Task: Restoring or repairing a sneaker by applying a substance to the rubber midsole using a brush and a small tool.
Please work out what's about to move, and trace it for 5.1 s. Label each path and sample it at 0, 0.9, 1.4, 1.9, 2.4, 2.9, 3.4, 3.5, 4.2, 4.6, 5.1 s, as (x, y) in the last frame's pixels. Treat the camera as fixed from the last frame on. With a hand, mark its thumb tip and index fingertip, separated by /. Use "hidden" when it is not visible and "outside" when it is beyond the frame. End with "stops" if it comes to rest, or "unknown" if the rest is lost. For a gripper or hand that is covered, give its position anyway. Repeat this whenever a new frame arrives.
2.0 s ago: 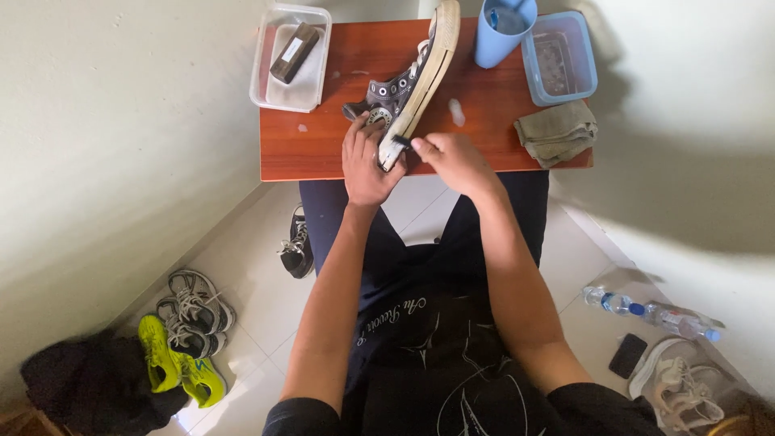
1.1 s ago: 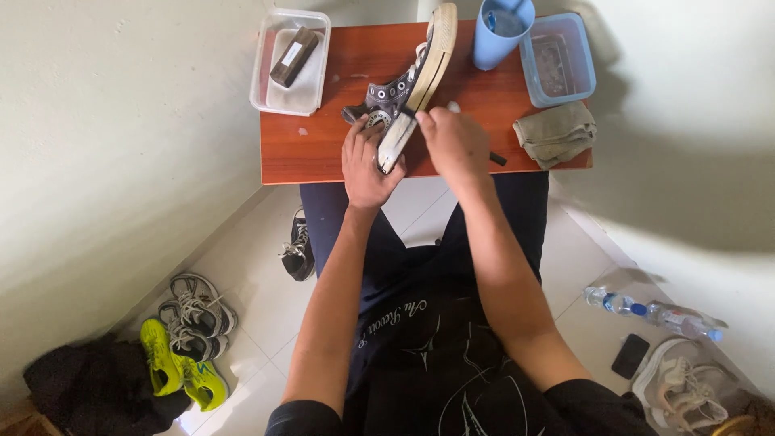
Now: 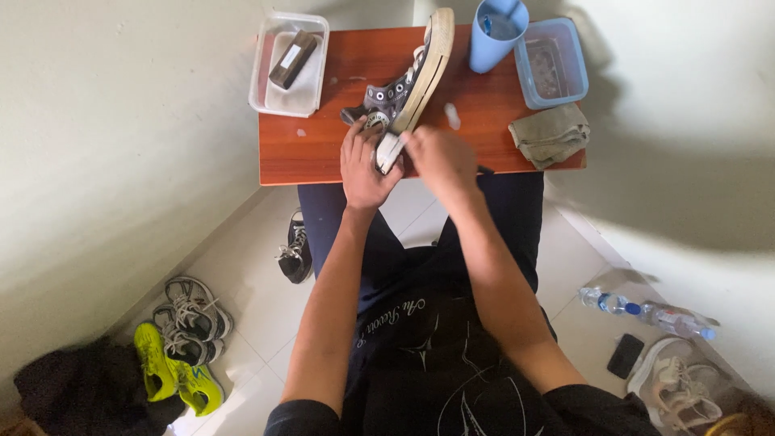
dark high-top sneaker with cream sole: (406, 93) (405, 91) (406, 91) (405, 91) (405, 91) (403, 90) (404, 90) (405, 89) (405, 90) (397, 81) (410, 73)
black toothbrush: (441, 151) (435, 163) (433, 158) (439, 148) (439, 150) (441, 148) (450, 131) (450, 128) (455, 131) (476, 117) (538, 23)
left hand: (402, 154)/(384, 135) (401, 154)/(383, 136) (399, 154)/(383, 136) (401, 153)/(383, 135) (400, 152)/(382, 135) (400, 153)/(382, 135) (400, 153)/(382, 134) (400, 153)/(382, 133) (406, 157)/(383, 133) (401, 120)/(384, 109) (494, 88)/(493, 82)
right hand: (401, 134)/(415, 150) (410, 145)/(432, 171) (407, 144)/(430, 167) (414, 133)/(435, 158) (409, 133)/(432, 159) (405, 127)/(424, 153) (411, 109)/(431, 131) (412, 107)/(433, 126) (424, 113)/(441, 132) (471, 116)/(461, 116) (540, 29)/(519, 12)

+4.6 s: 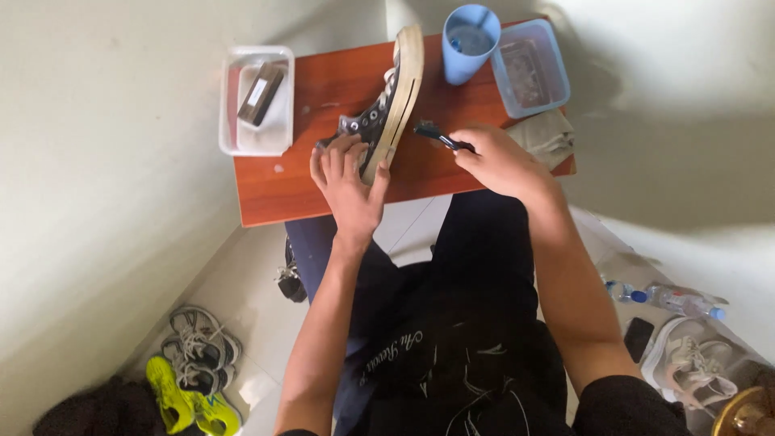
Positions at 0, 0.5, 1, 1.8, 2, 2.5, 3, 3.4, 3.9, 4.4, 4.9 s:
dark high-top sneaker with cream sole: (383, 115) (395, 107) (395, 107) (395, 107) (395, 107) (395, 107) (395, 107) (395, 107) (399, 103) (404, 108) (403, 108)
black toothbrush: (466, 148) (526, 50) (515, 18) (530, 5) stops
folded olive cloth: (545, 139) (545, 139) (534, 156) (532, 154) (512, 161) (490, 150) (493, 142) (478, 128) (415, 128) (407, 164) (403, 186)
left hand: (388, 160)/(370, 148) (483, 126)/(481, 118) (514, 158)/(521, 129) (501, 154)/(509, 138) (486, 145)/(491, 134) (462, 145)/(461, 145) (492, 156)/(487, 154) (491, 182)/(483, 151) (389, 188)/(370, 159) (393, 202)/(375, 183) (371, 182)/(363, 187)
right hand: (460, 151)/(451, 147) (529, 56)/(507, 39) (495, 39)/(500, 48) (582, 117)/(593, 101) (548, 147)/(571, 130) (481, 164)/(513, 124) (470, 173)/(489, 130) (477, 148)/(475, 139) (416, 134)/(405, 109) (396, 178)/(380, 153) (385, 198)/(367, 178)

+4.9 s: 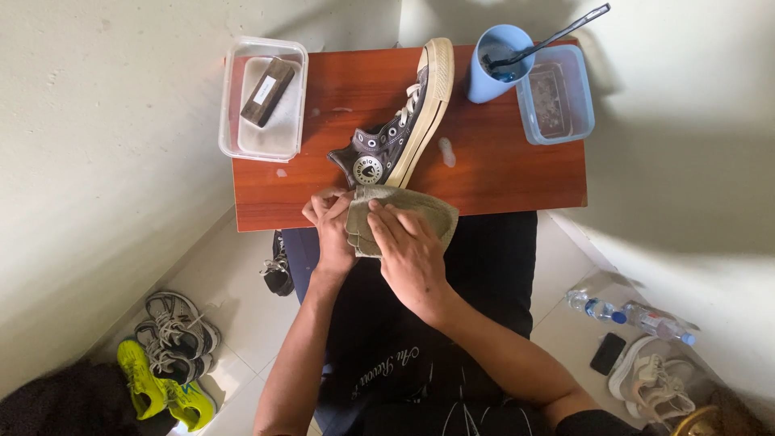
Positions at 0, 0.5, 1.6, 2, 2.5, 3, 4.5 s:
folded olive cloth: (402, 220) (414, 223) (406, 228) (478, 209) (540, 200) (603, 187) (550, 181)
left hand: (367, 209)/(359, 214) (391, 229)/(372, 189) (383, 216)/(372, 186) (402, 234)/(374, 185) (514, 217)/(499, 180) (547, 188)/(563, 152) (522, 188)/(529, 166)
right hand: (383, 234)/(366, 216) (425, 239)/(405, 221) (418, 234)/(393, 225) (486, 203)/(483, 190) (549, 195)/(556, 166) (605, 202)/(620, 191) (559, 177)/(591, 165)

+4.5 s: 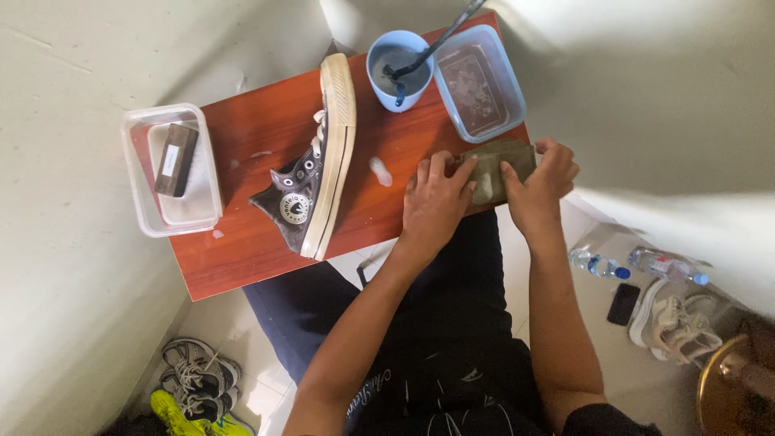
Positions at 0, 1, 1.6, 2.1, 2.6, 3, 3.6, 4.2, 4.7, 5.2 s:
black toothbrush: (441, 42) (451, 48) (470, 79) (484, 94) (516, 124) (525, 99) (492, 110) (509, 145) (396, 167) (387, 160)
left hand: (470, 185)/(472, 161) (443, 149)/(429, 115) (443, 150)/(433, 108) (446, 155)/(458, 130) (467, 142)/(474, 139) (463, 141)/(474, 140) (465, 148)/(476, 150) (443, 201)/(440, 182) (346, 228)/(292, 198) (338, 227)/(315, 198)
right hand: (508, 164)/(539, 145) (470, 49)/(449, 45) (484, 85)/(491, 84) (500, 101)/(496, 99) (522, 121)/(534, 136) (538, 106)/(540, 115) (503, 112)/(501, 116) (514, 175)/(499, 170) (390, 165)/(414, 170) (363, 167)/(398, 165)

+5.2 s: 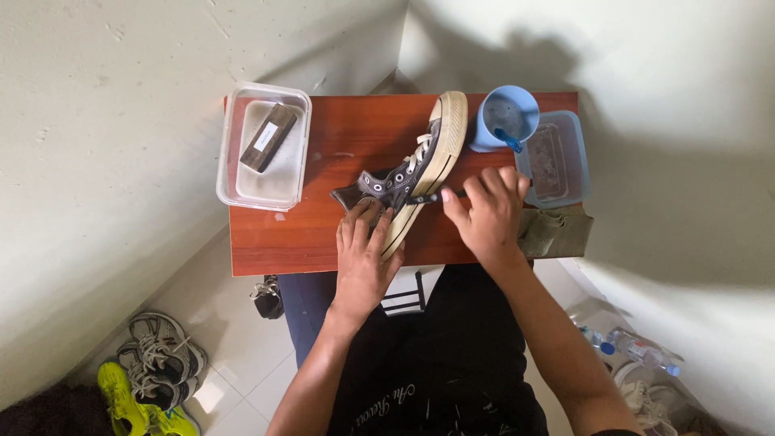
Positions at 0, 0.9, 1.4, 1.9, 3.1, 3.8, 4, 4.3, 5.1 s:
black toothbrush: (463, 194) (441, 218) (469, 198) (448, 214) (441, 216) (439, 217) (459, 209) (452, 213) (459, 209)
left hand: (402, 243)/(393, 211) (400, 244)/(389, 208) (396, 245)/(389, 209) (396, 242)/(388, 207) (390, 245)/(378, 216) (382, 245)/(373, 214) (382, 244)/(372, 213) (382, 245)/(373, 216) (385, 252)/(378, 220)
right hand: (443, 194)/(471, 200) (417, 223)/(447, 224) (451, 195)/(481, 208) (427, 211)/(449, 213) (404, 220)/(429, 223) (404, 219)/(431, 226) (422, 207)/(446, 219) (420, 210)/(444, 221) (423, 205)/(443, 213)

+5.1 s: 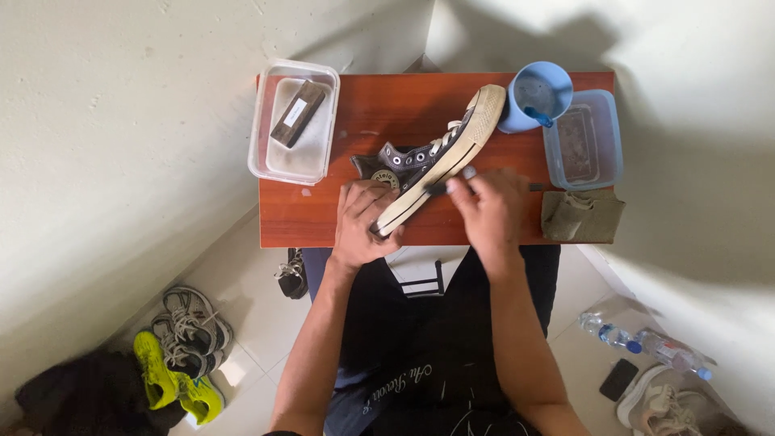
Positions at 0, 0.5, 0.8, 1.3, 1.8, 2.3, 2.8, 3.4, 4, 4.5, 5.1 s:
black toothbrush: (483, 187) (488, 189) (487, 190) (472, 195) (465, 198) (489, 193) (496, 186) (462, 211) (475, 202) (487, 186) (460, 206)
right hand: (447, 181)/(466, 191) (455, 180)/(473, 197) (457, 180)/(475, 199) (441, 191)/(465, 210) (429, 200)/(459, 216) (457, 181)/(480, 209) (469, 171)/(490, 204) (434, 202)/(458, 228) (438, 193)/(467, 217) (460, 168)/(481, 199) (421, 195)/(447, 215)

